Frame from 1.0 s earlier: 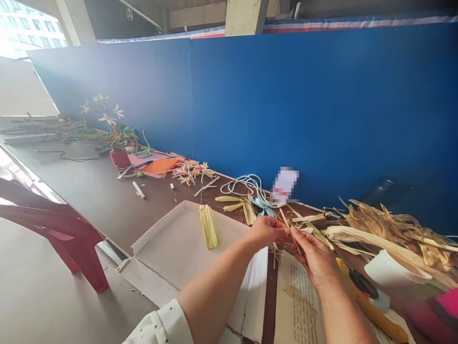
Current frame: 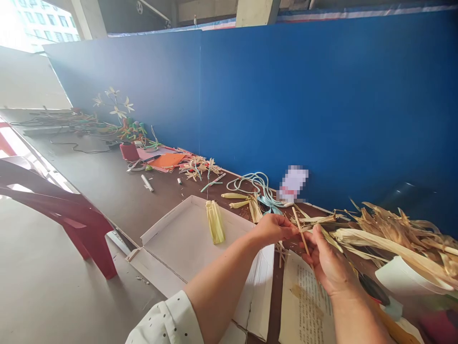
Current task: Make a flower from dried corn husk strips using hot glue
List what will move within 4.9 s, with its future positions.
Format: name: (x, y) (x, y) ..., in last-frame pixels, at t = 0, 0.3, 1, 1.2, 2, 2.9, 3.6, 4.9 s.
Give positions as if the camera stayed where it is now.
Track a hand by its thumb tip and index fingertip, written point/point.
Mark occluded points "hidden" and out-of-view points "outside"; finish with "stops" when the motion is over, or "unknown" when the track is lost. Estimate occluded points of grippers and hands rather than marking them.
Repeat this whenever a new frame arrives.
thin wooden stick: (301, 230) (299, 231) (314, 239) (317, 239) (309, 234) (325, 238) (337, 238) (322, 234)
narrow corn husk strip: (302, 230) (298, 230) (302, 228) (300, 222) (303, 228) (295, 220) hidden hidden
left hand: (300, 232)/(295, 232) (305, 232)/(296, 233) (300, 228)/(295, 229) (297, 218)/(292, 221) (301, 225)/(295, 228) (293, 222)/(290, 225) (288, 243)/(290, 245) (292, 220)/(289, 223)
right hand: (311, 226)/(304, 232) (300, 230)/(296, 233) (315, 231)/(314, 244) (317, 231)/(317, 243) (309, 232)/(308, 243) (328, 227)/(321, 238) (341, 224)/(331, 236) (324, 227)/(316, 231)

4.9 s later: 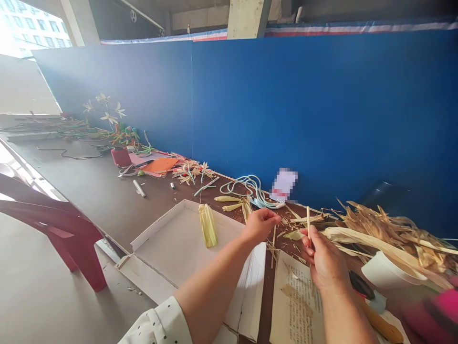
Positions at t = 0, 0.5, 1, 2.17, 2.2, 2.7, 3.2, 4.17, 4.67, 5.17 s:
thin wooden stick: (309, 232) (300, 229) (298, 229) (309, 236) (309, 236) (309, 235) (314, 235) (296, 233) (287, 232) (288, 228)
narrow corn husk strip: hidden hidden hidden (286, 225) (287, 226) (292, 233) (293, 234) (292, 229) (286, 227) (284, 229)
left hand: (282, 220)/(280, 223) (276, 242)/(279, 244) (280, 249)/(278, 249) (284, 220)/(279, 223) (285, 221)/(279, 223) (296, 236)/(287, 232) (293, 237)/(287, 236) (292, 232)/(284, 232) (290, 227)/(281, 229) (282, 229)/(279, 231)
right hand: (311, 225)/(304, 230) (300, 227)/(296, 232) (298, 227)/(293, 233) (291, 231)/(293, 227) (291, 230)/(293, 227) (294, 231)/(294, 231) (297, 231)/(299, 233) unknown

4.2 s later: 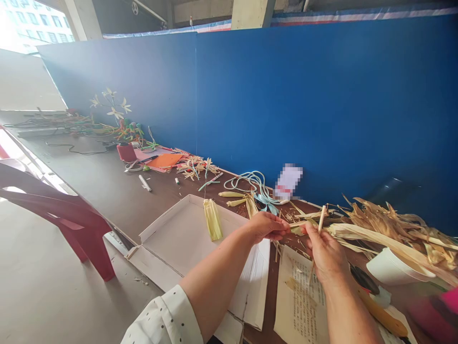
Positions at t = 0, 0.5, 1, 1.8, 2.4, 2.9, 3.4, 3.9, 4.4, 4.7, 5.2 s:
thin wooden stick: (300, 228) (292, 227) (292, 223) (290, 226) (313, 224) (292, 223) (287, 225) (299, 224) (300, 224) (326, 221) (329, 222)
narrow corn husk strip: (297, 224) (291, 222) (289, 224) (287, 225) (288, 218) (288, 222) (285, 220) (289, 218) (289, 221) (293, 232) hidden
left hand: (297, 226)/(288, 227) (295, 222)/(286, 224) (286, 224)/(284, 226) (288, 220)/(286, 223) (283, 220)/(283, 223) (286, 221)/(285, 224) (286, 219)/(283, 222) (283, 220)/(282, 223) (282, 223)/(282, 224) (288, 234)/(288, 235) (282, 234)/(285, 238)

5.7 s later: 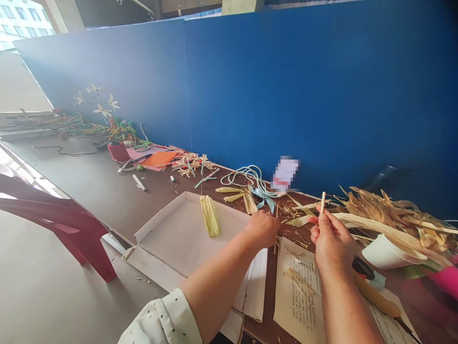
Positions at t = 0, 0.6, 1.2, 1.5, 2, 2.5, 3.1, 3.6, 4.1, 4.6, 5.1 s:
thin wooden stick: (322, 211) (318, 211) (308, 216) (302, 217) (303, 217) (300, 216) (290, 215) (287, 214) (285, 216) (299, 215) (302, 215)
narrow corn husk strip: hidden hidden (283, 203) (289, 209) (287, 209) (291, 213) (290, 213) (286, 215) (285, 214) (288, 210) (288, 211)
left hand: (271, 232)/(277, 229) (273, 232)/(276, 234) (279, 202)/(277, 203) (286, 208)/(282, 208) (283, 212)/(284, 207) (285, 211)/(285, 214) (291, 212)/(286, 216) (285, 216)/(282, 218) stops
right hand: (320, 211)/(317, 204) (316, 212)/(313, 205) (307, 212)/(303, 208) (303, 214)/(296, 208) (302, 214)/(300, 212) (299, 214)/(297, 212) (290, 218)/(288, 211) (290, 216)/(287, 211) (288, 217)/(285, 209) (298, 216)/(297, 205) (299, 215)/(300, 205)

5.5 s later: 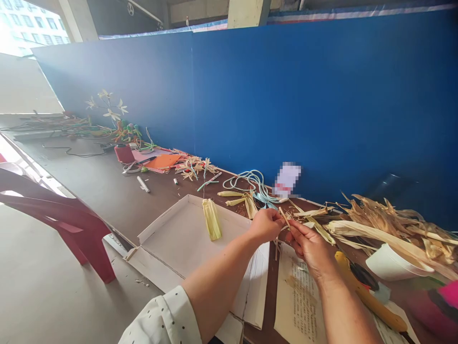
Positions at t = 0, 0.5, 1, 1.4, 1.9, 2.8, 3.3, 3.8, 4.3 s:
thin wooden stick: (288, 224) (330, 221) (328, 221) (319, 219) (314, 220) (307, 220) (292, 220) (300, 218) (295, 221)
narrow corn husk strip: (286, 224) (297, 239) hidden hidden hidden hidden hidden hidden hidden
left hand: (284, 222)/(283, 225) (291, 237)/(290, 240) (282, 231)/(286, 235) (274, 236)/(275, 237) (271, 237)/(273, 236) (284, 226)/(283, 225) (291, 223)/(287, 222) (294, 225)/(287, 226) (289, 220)/(285, 222)
right hand: (290, 225)/(284, 218) (327, 219)/(331, 210) (326, 219)/(328, 211) (318, 219)/(317, 210) (313, 219)/(311, 211) (306, 219)/(303, 212) (294, 224)/(289, 217) (300, 221)/(297, 213) (297, 221)/(293, 215)

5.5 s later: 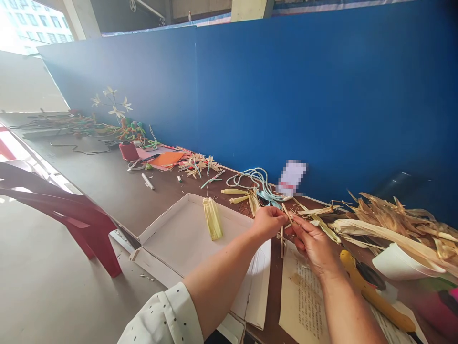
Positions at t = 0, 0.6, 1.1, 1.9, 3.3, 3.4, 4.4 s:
thin wooden stick: (291, 221) (290, 220) (304, 220) (295, 219) (358, 217) (358, 218) (348, 218)
narrow corn husk strip: (289, 219) (288, 218) (290, 215) (291, 219) (306, 248) (307, 249) hidden
left hand: (286, 218)/(285, 221) (286, 217)/(284, 220) (284, 219)/(283, 222) (286, 222)/(285, 224) (297, 241)/(298, 246) (298, 244)/(299, 250) (273, 220)/(278, 220)
right hand: (292, 221)/(288, 213) (292, 222)/(287, 213) (303, 219)/(305, 207) (296, 220)/(294, 214) (356, 220)/(362, 209) (355, 220)/(360, 210) (348, 219)/(349, 209)

